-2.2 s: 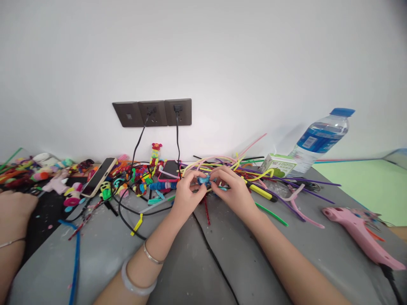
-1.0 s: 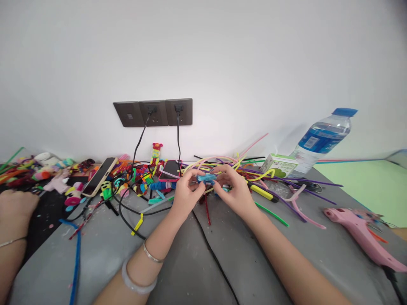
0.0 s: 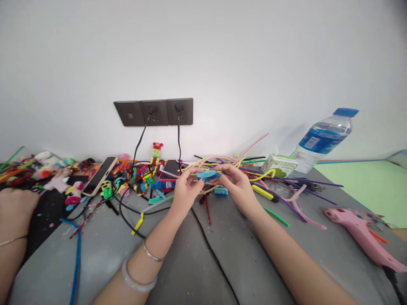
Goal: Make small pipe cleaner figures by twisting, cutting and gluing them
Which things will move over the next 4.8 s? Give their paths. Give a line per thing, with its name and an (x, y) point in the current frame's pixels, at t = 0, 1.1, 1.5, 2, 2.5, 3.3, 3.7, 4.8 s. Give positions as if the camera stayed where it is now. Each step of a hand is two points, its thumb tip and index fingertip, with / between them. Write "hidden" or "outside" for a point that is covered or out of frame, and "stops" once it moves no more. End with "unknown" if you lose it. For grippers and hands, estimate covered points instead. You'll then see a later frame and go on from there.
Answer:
folded blue pipe cleaner piece: (207, 175) (209, 173) (208, 173) (210, 180) (216, 180) (214, 175) (209, 177) (207, 177)
yellow and black shears: (253, 189) (253, 189) (253, 189) (253, 189) (253, 189) (253, 189) (253, 189) (239, 179)
left hand: (205, 180)/(203, 173) (204, 175)/(202, 169) (204, 175)/(201, 169) (210, 178)/(208, 176) (217, 188)/(215, 178) (211, 182)/(208, 173) (210, 183)/(208, 172) (209, 183)/(205, 175)
right hand: (216, 173)/(215, 171) (218, 171)/(216, 169) (219, 172)/(215, 169) (215, 177)/(215, 175) (223, 168)/(217, 171) (221, 172)/(215, 166) (215, 176)/(209, 173) (238, 189)/(240, 174)

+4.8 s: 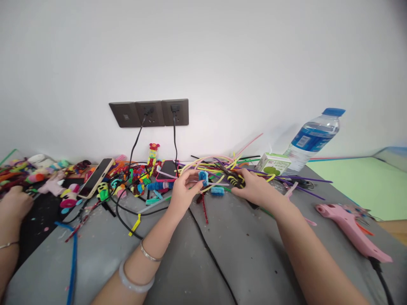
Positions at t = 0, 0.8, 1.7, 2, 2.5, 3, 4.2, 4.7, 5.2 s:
folded blue pipe cleaner piece: (203, 177) (203, 178) (204, 179) (204, 179) (202, 178) (190, 171) stops
yellow and black shears: (234, 178) hidden (270, 137) (245, 154) (228, 166) (226, 168) (224, 175) (223, 174) (222, 172)
left hand: (205, 183)/(201, 175) (206, 181)/(202, 175) (205, 184)/(200, 177) (205, 184)/(201, 173) (203, 182)/(200, 175) (192, 176)/(189, 172) stops

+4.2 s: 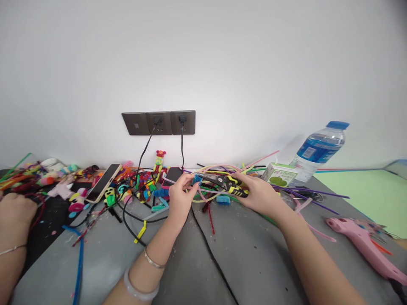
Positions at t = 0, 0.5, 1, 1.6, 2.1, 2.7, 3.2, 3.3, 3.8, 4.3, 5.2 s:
folded blue pipe cleaner piece: (197, 180) (196, 178) (196, 178) (201, 181) (226, 219) stops
yellow and black shears: (230, 184) (229, 183) (228, 181) (232, 175) (236, 177) (230, 183) (225, 183) (225, 183) (230, 179) (235, 172) (236, 171)
left hand: (197, 183)/(195, 179) (197, 182)/(195, 178) (196, 182)/(194, 178) (202, 185)/(199, 176) (226, 219)/(229, 211) (201, 181)/(206, 183) (203, 187)/(199, 190) (202, 186)/(197, 190) (192, 178)/(187, 184) (203, 184)/(203, 187) (204, 190)/(190, 193)
right hand: (235, 191)/(228, 180) (232, 191)/(228, 178) (232, 189)/(228, 171) (237, 186)/(235, 172) (240, 184)/(239, 164) (235, 185)/(231, 167) (233, 185)/(226, 170) (233, 185)/(225, 169) (233, 185)/(231, 166) (238, 181)/(238, 162) (237, 180)/(239, 163)

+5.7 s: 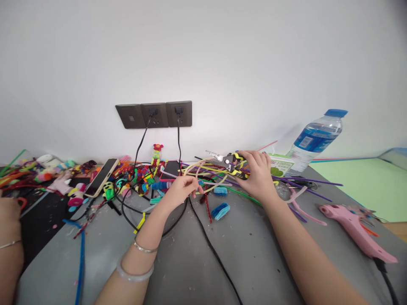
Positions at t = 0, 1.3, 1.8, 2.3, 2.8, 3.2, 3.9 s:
folded blue pipe cleaner piece: (221, 211) (220, 198) (199, 175) (193, 176) (194, 176) (194, 172) (196, 176)
yellow and black shears: (233, 163) (236, 160) (226, 173) (220, 176) (223, 175) (231, 166) (230, 166)
left hand: (202, 183)/(199, 192) (218, 203)/(223, 195) (204, 182)/(195, 174) (197, 179)/(192, 176) (197, 179)/(193, 176) (196, 178)/(196, 169) (198, 173)/(200, 173)
right hand: (234, 171)/(235, 154) (236, 170)/(239, 154) (231, 181)/(224, 165) (229, 185)/(220, 168) (230, 181)/(223, 171) (234, 175)/(231, 162) (233, 176)/(232, 162)

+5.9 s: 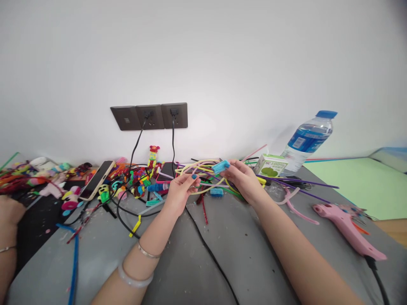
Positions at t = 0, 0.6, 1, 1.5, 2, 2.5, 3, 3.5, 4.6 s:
folded blue pipe cleaner piece: (221, 167) (244, 156) (222, 166) (215, 186) (216, 178) (218, 175) (237, 157) stops
left hand: (196, 175)/(196, 177) (198, 176)/(191, 184) (200, 175)/(194, 187) (195, 173)/(192, 184) (201, 176)/(195, 180) (207, 180)/(202, 184) (216, 187)/(210, 197) (229, 215)/(225, 216) (234, 226)/(222, 222)
right hand: (226, 164)/(226, 165) (249, 154)/(251, 159) (229, 164)/(229, 163) (217, 187)/(211, 180) (221, 176)/(215, 170) (224, 172)/(219, 166) (242, 156)/(243, 155) (240, 156)/(241, 155) (240, 157)/(240, 156)

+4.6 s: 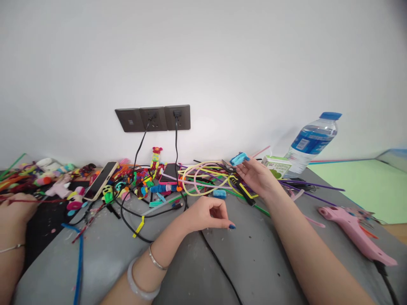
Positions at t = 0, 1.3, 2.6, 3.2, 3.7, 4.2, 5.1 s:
folded blue pipe cleaner piece: (238, 158) (221, 169) (231, 209) (229, 210) (218, 213) stops
pale lavender pipe cleaner: (184, 180) hidden (192, 180) (221, 142) (216, 165) (213, 166) hidden
cream curved band: (205, 179) (205, 179) (205, 179) (205, 179) (206, 178) (179, 168) (209, 188)
left hand: (238, 228)/(225, 223) (219, 193)/(217, 203) (227, 216)/(230, 207) (224, 215)/(229, 203) (188, 182)/(192, 176) (182, 174)/(181, 160) (204, 180)/(204, 175)
right hand: (243, 158)/(243, 157) (228, 169)/(227, 166) (219, 180)/(214, 184) (237, 165)/(235, 163) (238, 170)/(234, 163) (233, 169)/(228, 165) (219, 176)/(219, 187)

